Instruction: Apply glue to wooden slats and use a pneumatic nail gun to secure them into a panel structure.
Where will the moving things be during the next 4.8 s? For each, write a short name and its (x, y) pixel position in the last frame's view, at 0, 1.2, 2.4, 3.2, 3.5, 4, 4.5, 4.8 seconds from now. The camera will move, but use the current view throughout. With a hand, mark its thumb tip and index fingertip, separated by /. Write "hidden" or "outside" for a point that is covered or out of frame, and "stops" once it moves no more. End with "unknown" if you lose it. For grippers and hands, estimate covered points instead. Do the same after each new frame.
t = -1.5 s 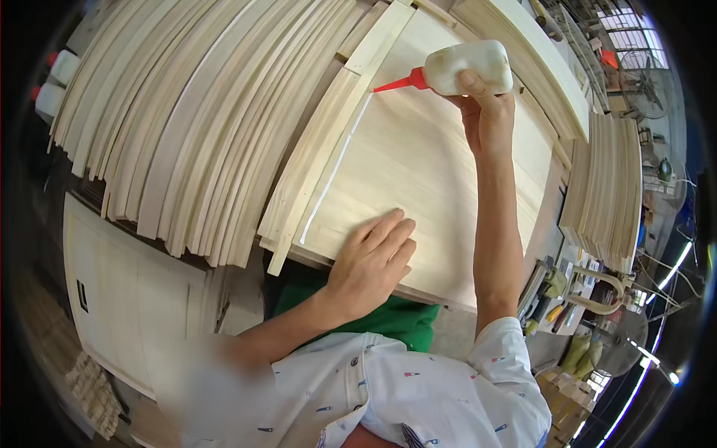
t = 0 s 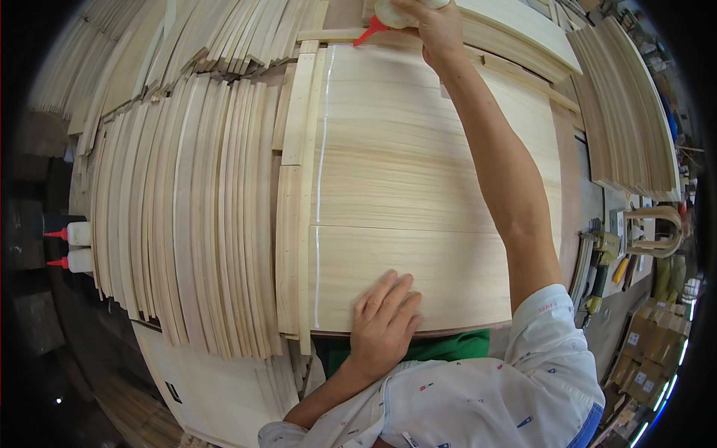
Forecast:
white glue bottle with red nozzle: (403, 9) (582, 86) (597, 143) (606, 199) (607, 219) (605, 249) (598, 296) (606, 313)
left hand: (418, 318)/(417, 298) (394, 316)/(397, 299) (392, 305)/(395, 287) (396, 300)/(398, 282) (397, 300)/(398, 281) (399, 299)/(398, 280) (397, 297)/(399, 277) (400, 298)/(404, 277)
right hand: outside (579, 80)/(588, 73) (601, 135)/(604, 126) (610, 194)/(613, 181) (614, 215)/(621, 201) (608, 249)/(610, 235) (601, 297)/(607, 282) (609, 316)/(613, 301)

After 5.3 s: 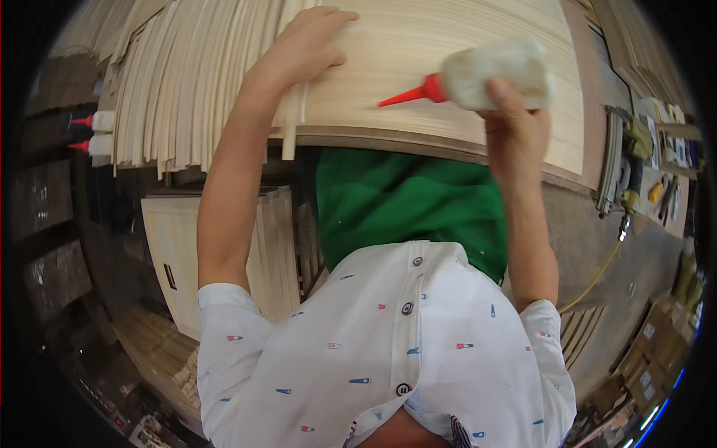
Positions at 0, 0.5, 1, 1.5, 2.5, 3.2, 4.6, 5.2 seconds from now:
white glue bottle with red nozzle: (490, 76) (370, 67) (481, 93) (606, 168) (683, 152) (624, 86) stops
long pale wooden slat: hidden hidden hidden hidden hidden hidden outside (436, 1)
left hand: (337, 52)/(348, 15) (333, 54)/(343, 16) (329, 54)/(339, 17) (313, 56)/(331, 19) (292, 55)/(298, 30) (254, 10)/outside (336, 54)/(350, 34) (384, 147)/(384, 110)
right hand: (496, 82)/(498, 59) (361, 79)/(389, 42) (473, 103)/(497, 74) (596, 175)/(611, 158) (687, 149)/(686, 136) (603, 61)/(604, 48) outside outside

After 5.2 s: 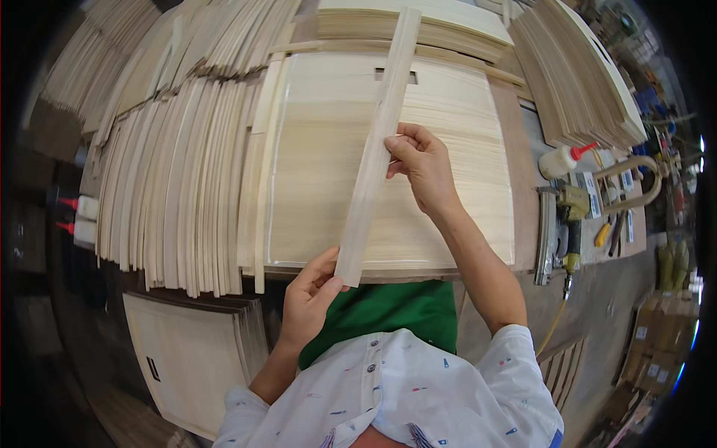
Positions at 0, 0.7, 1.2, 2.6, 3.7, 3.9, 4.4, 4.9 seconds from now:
long pale wooden slat: (379, 143) (287, 165) (296, 154) (319, 161) (283, 161) (288, 159) (276, 160) (269, 164)
left hand: (338, 280)/(337, 248) (281, 274)/(276, 250) (295, 280)/(286, 256) (307, 232)/(292, 191) (291, 277)/(274, 245) unknown
right hand: (390, 137)/(387, 131) (293, 140)/(305, 122) (299, 135)/(308, 123) (301, 153)/(313, 135) (288, 139)/(302, 126) (287, 137)/(300, 125) (286, 143)/(299, 129) (408, 191)/(405, 178)

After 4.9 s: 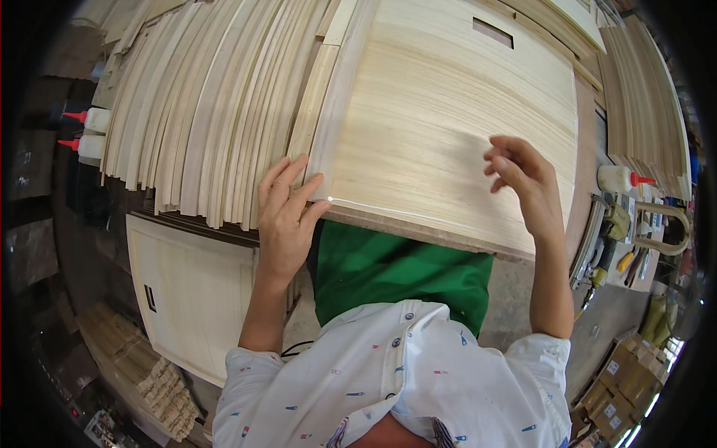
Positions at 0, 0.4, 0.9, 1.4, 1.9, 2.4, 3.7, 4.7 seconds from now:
long pale wooden slat: (339, 84) (352, 70) (340, 78) (339, 79) (346, 81) (360, 74) (325, 102) (321, 106)
olive-green pneumatic nail gun: (608, 233) (608, 233) (608, 233) (608, 231) (572, 26) outside (455, 200) (489, 230)
left hand: (322, 205)/(319, 178) (343, 145)/(337, 110) (370, 29)/(364, 11) (369, 31)/(362, 12) (371, 32)/(367, 13) (373, 32)/(370, 13) (349, 116)/(339, 76) (349, 91)/(342, 90)
right hand: (496, 157)/(491, 141) (567, 217)/(566, 199) (607, 242)/(617, 241) (605, 242)/(604, 241) (586, 73)/(585, 82) outside (489, 194)/(503, 183) (528, 220)/(531, 215)

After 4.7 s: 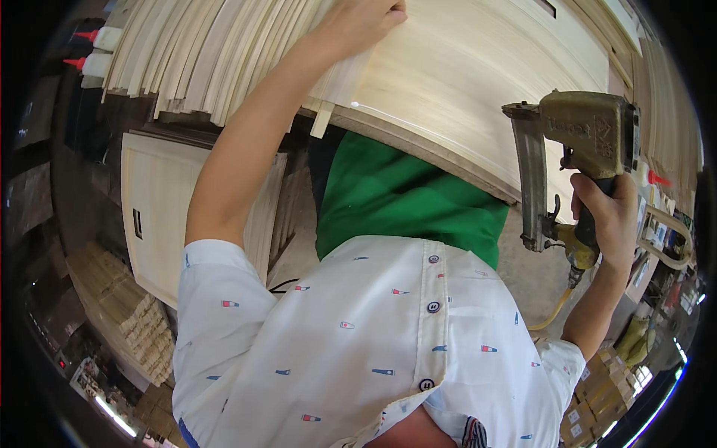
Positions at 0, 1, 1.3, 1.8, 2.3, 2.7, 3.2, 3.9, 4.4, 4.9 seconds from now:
long pale wooden slat: (371, 17) (376, 19) (379, 19) (425, 20) (430, 24) (411, 22) (391, 21) (385, 11) stops
olive-green pneumatic nail gun: (575, 157) (574, 158) (561, 146) (544, 124) (515, 109) (481, 91) (565, 130) (551, 132) (554, 131) (557, 128)
left hand: (403, 10)/(396, 8) (415, 7)/(406, 6) (418, 8)/(410, 5) (454, 19)/outside (463, 21)/outside (449, 9)/outside outside outside outside outside
right hand: (575, 178)/(577, 176) (572, 183)/(574, 177) (562, 178)/(566, 167) (544, 171)/(551, 159) (520, 161)/(529, 144) (493, 140)/(503, 115) (569, 161)/(572, 149) (557, 167)/(563, 139) (558, 168)/(565, 129) (560, 163)/(565, 136)

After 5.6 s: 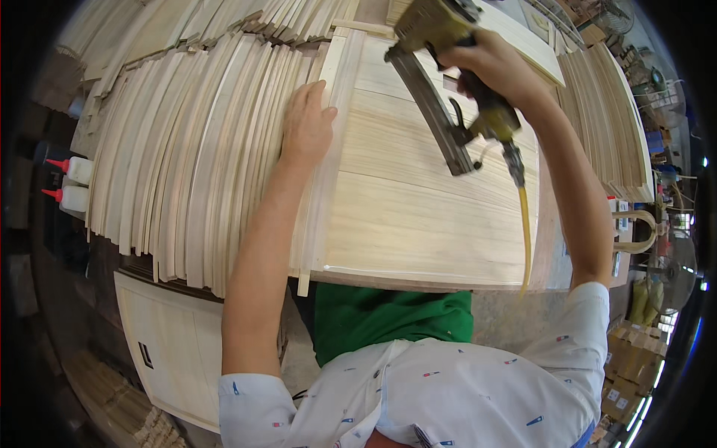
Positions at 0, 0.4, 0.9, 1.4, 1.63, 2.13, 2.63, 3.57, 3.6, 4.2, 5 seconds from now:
olive-green pneumatic nail gun: (445, 65) (409, 53) (407, 58) (414, 84) (406, 96) (403, 116) (396, 148) (426, 206) (447, 206) (566, 255) (553, 245)
left hand: (333, 110)/(321, 83) (332, 112)/(323, 83) (333, 109)/(323, 82) (332, 107)/(323, 80) (333, 107)/(323, 81) (333, 105)/(326, 79) (332, 102)/(324, 79) (337, 98)/(329, 77) (333, 99)/(325, 78) (285, 117)/(289, 98) (287, 67)/(282, 56)
right hand: (443, 59)/(448, 62) (399, 32)/(402, 38) (399, 37)/(402, 42) (406, 71)/(414, 76) (401, 88)/(410, 91) (397, 117)/(407, 116) (394, 161)/(406, 154) (433, 240)/(439, 213) (450, 241)/(455, 217) (572, 255)/(570, 258) (556, 253)/(565, 248)

